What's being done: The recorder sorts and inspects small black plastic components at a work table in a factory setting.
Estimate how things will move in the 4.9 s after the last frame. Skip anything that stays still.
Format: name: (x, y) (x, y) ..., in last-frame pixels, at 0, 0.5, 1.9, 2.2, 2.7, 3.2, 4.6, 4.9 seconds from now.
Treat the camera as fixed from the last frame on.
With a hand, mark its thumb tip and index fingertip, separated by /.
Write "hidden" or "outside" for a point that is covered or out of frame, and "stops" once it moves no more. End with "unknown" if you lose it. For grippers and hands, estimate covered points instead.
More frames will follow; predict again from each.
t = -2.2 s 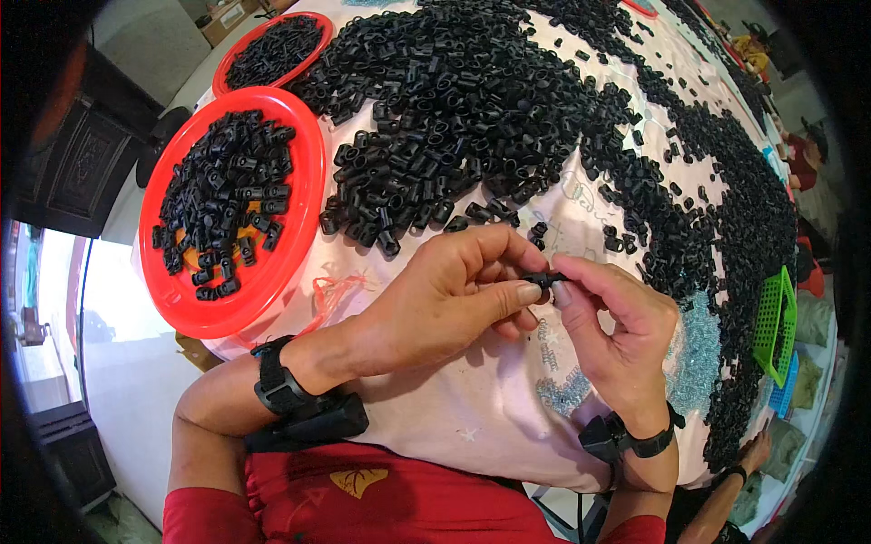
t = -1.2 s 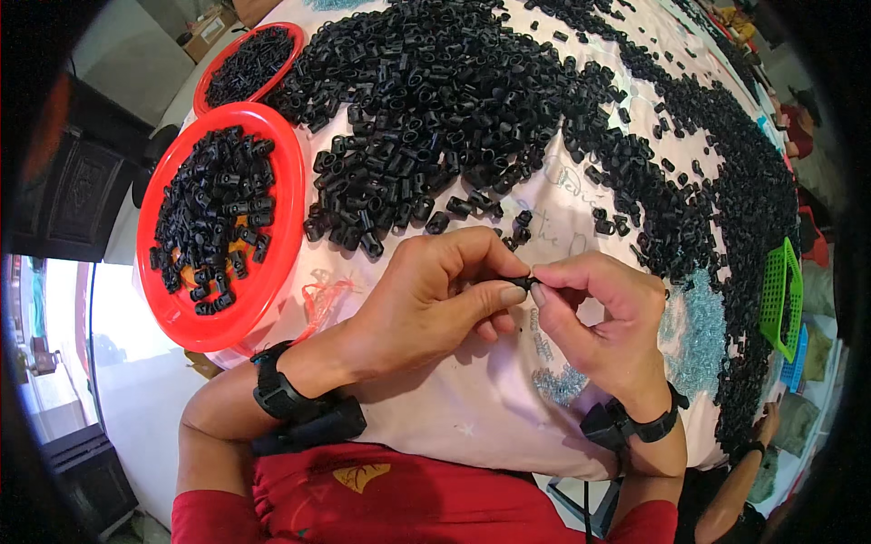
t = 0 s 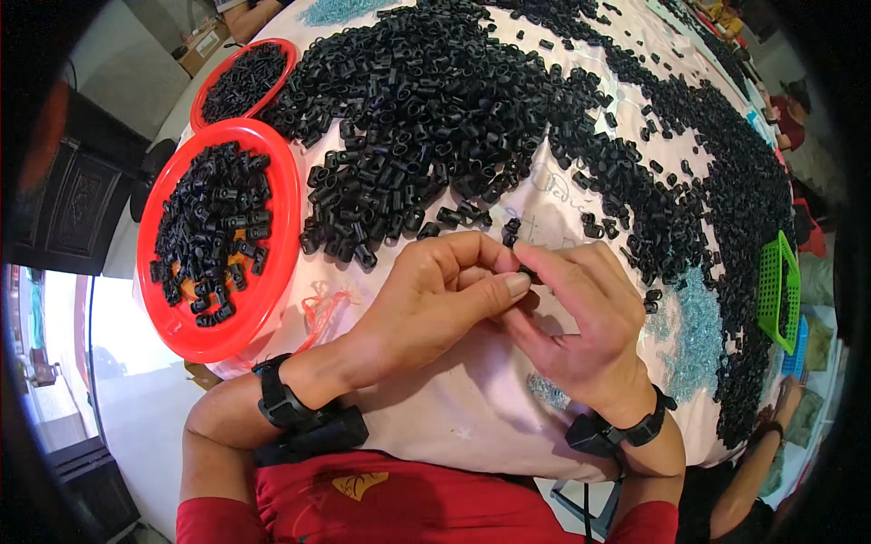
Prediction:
small black plastic plunger: hidden hidden (447, 337) (447, 337) (479, 294) (496, 272) hidden hidden
left hand: (523, 281)/(526, 280) (519, 293)/(534, 318) (180, 181)/(209, 176) (162, 198)/(178, 188) (474, 323)/(492, 293) (433, 219)/(440, 193) (507, 259)/(521, 242) (509, 263)/(518, 250)
right hand: (520, 303)/(523, 247) (522, 306)/(525, 258) (546, 333)/(552, 323) (543, 313)/(551, 307) (555, 295)/(562, 284) (553, 282)/(553, 273) (543, 288)/(543, 273) (547, 285)/(545, 270)

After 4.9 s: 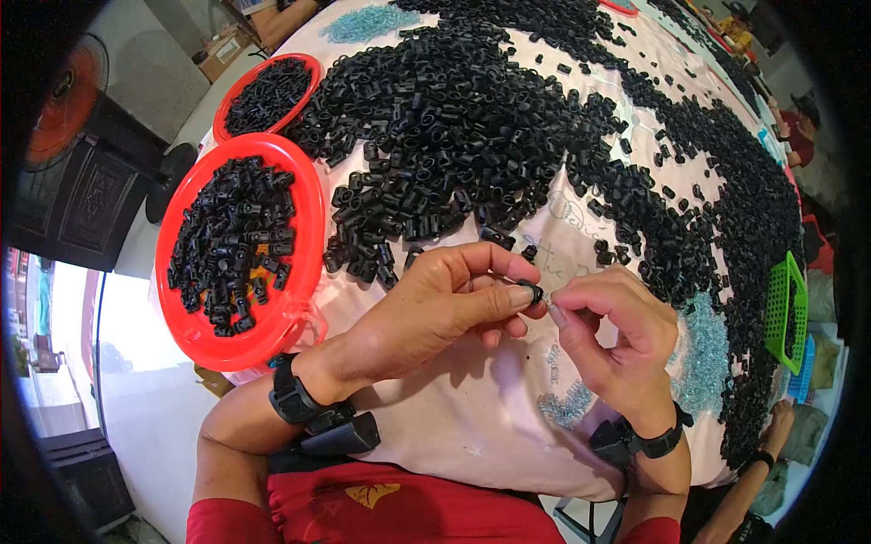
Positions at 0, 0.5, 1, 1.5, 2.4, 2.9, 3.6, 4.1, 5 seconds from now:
small black plastic plunger: hidden hidden (522, 298) (555, 296) (552, 297) (548, 302) hidden hidden hidden
black plastic barrel housing: (531, 294) (540, 302) (503, 243) (537, 297) (535, 299) (534, 304) (530, 320) (540, 295) (554, 305)
left hand: (525, 289)/(534, 276) (528, 297)/(544, 297) (481, 238)/(499, 231) (530, 297)/(545, 287) (530, 304)/(538, 292) (532, 318)/(539, 304) (520, 330)/(527, 320) (541, 302)/(545, 298) (541, 290)/(560, 312)
right hand: (561, 310)/(560, 297) (564, 310)/(558, 282) (544, 308)/(535, 284) (559, 315)/(548, 273) (565, 307)/(546, 276) (563, 312)/(549, 286) (557, 329)/(554, 315) (553, 318)/(547, 276) (545, 320)/(552, 270)

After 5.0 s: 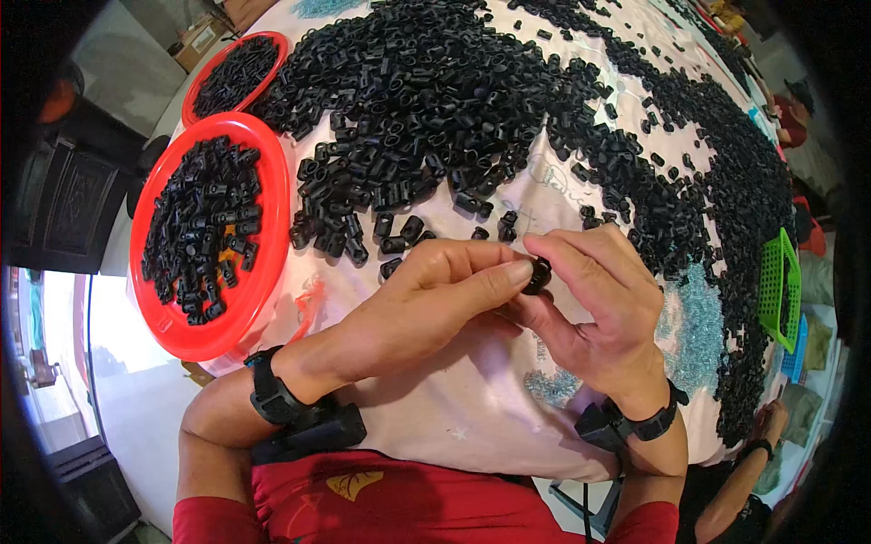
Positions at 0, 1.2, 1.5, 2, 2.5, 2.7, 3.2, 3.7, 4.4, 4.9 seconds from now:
black plastic barrel housing: (538, 275) (562, 270) (513, 260) hidden hidden hidden hidden hidden hidden hidden
black plastic barrel housing: hidden hidden hidden (442, 310) (455, 303) (493, 271) (522, 269) (525, 269) (503, 235) (501, 239)
left hand: (522, 258)/(544, 282) (520, 232)/(526, 235) (519, 289)/(525, 292) (166, 188)/(207, 178) (463, 332)/(465, 295) (491, 278)/(505, 259) (503, 262)/(524, 258) (503, 263)/(529, 261) (473, 235)/(508, 226) (473, 234)/(504, 226)
right hand: (529, 292)/(534, 236) (539, 277)/(562, 231) (530, 297)/(548, 247) (550, 317)/(549, 306) (569, 282)/(562, 267) (567, 280)/(561, 265) (554, 274)/(544, 257) (550, 280)/(541, 256) (538, 272)/(523, 229) (522, 284)/(508, 255)

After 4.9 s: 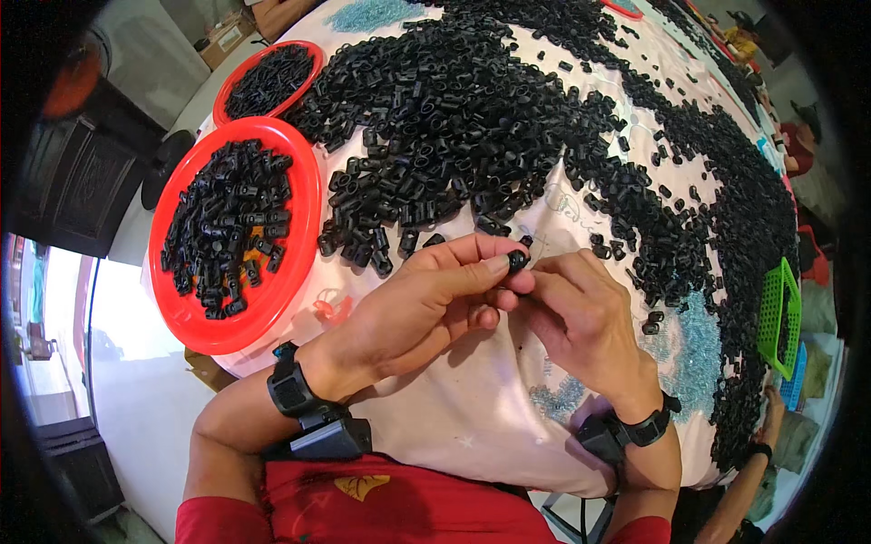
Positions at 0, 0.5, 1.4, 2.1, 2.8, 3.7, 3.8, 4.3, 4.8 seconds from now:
black plastic barrel housing: (516, 260) (530, 284) (530, 303) (525, 307) hidden (546, 296) (546, 300) (551, 295) (562, 303)
small black plastic plunger: hidden (547, 284) (538, 303) hidden hidden hidden hidden hidden hidden
left hand: (492, 254)/(520, 248) (522, 284)/(537, 279) (529, 312)/(535, 307) (517, 315)/(525, 312) (540, 292)/(551, 294) (535, 291)/(560, 319) (535, 292)/(557, 322) (526, 275)/(557, 304) (536, 282)/(563, 323)
right hand: (533, 303)/(522, 275) (556, 297)/(542, 264) (557, 313)/(551, 297) (551, 313)/(545, 298) (545, 315)/(543, 265) (538, 317)/(545, 273) (537, 317)/(543, 274) (533, 307)/(551, 265) (539, 310)/(558, 270)

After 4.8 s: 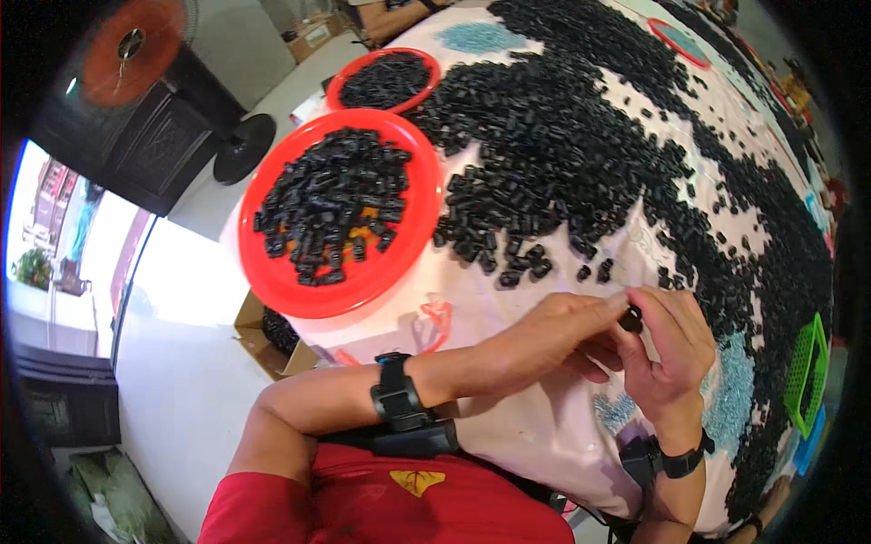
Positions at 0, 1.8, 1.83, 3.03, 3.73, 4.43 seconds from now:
black plastic barrel housing: hidden (546, 293) (550, 296) (613, 305) (587, 248) (600, 288)
small black plastic plunger: hidden hidden hidden hidden (595, 280) (621, 296)
left hand: (614, 296)/(628, 338) (540, 307)/(555, 283) (542, 307)/(557, 283) (608, 298)/(616, 293) (566, 242)/(582, 237) (592, 283)/(605, 276)
right hand: (612, 322)/(633, 288) (629, 345)/(630, 336) (629, 346)/(630, 335) (626, 319)/(633, 305) (612, 306)/(609, 274) (627, 308)/(622, 284)

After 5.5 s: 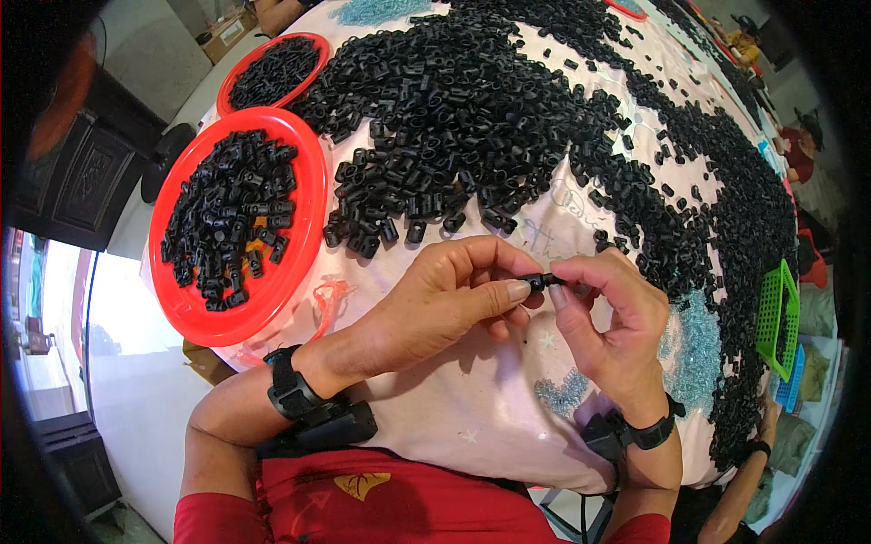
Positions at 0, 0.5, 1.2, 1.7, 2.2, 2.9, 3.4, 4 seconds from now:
black plastic barrel housing: (533, 283) (532, 284) (531, 298) (529, 300) (533, 283) (538, 283) (544, 293) (543, 303)
left hand: (526, 286)/(539, 274) (528, 286)/(539, 273) (519, 306)/(528, 301) (517, 303)/(524, 297) (527, 292)/(532, 289) (537, 285)/(545, 291) (531, 271)/(554, 299) (537, 286)/(558, 317)
right hand: (560, 295)/(555, 267) (556, 296)/(554, 274) (554, 311)/(552, 296) (551, 313)/(550, 300) (557, 292)/(553, 274) (537, 318)/(544, 258) (539, 305)/(551, 263) (538, 311)/(541, 274)

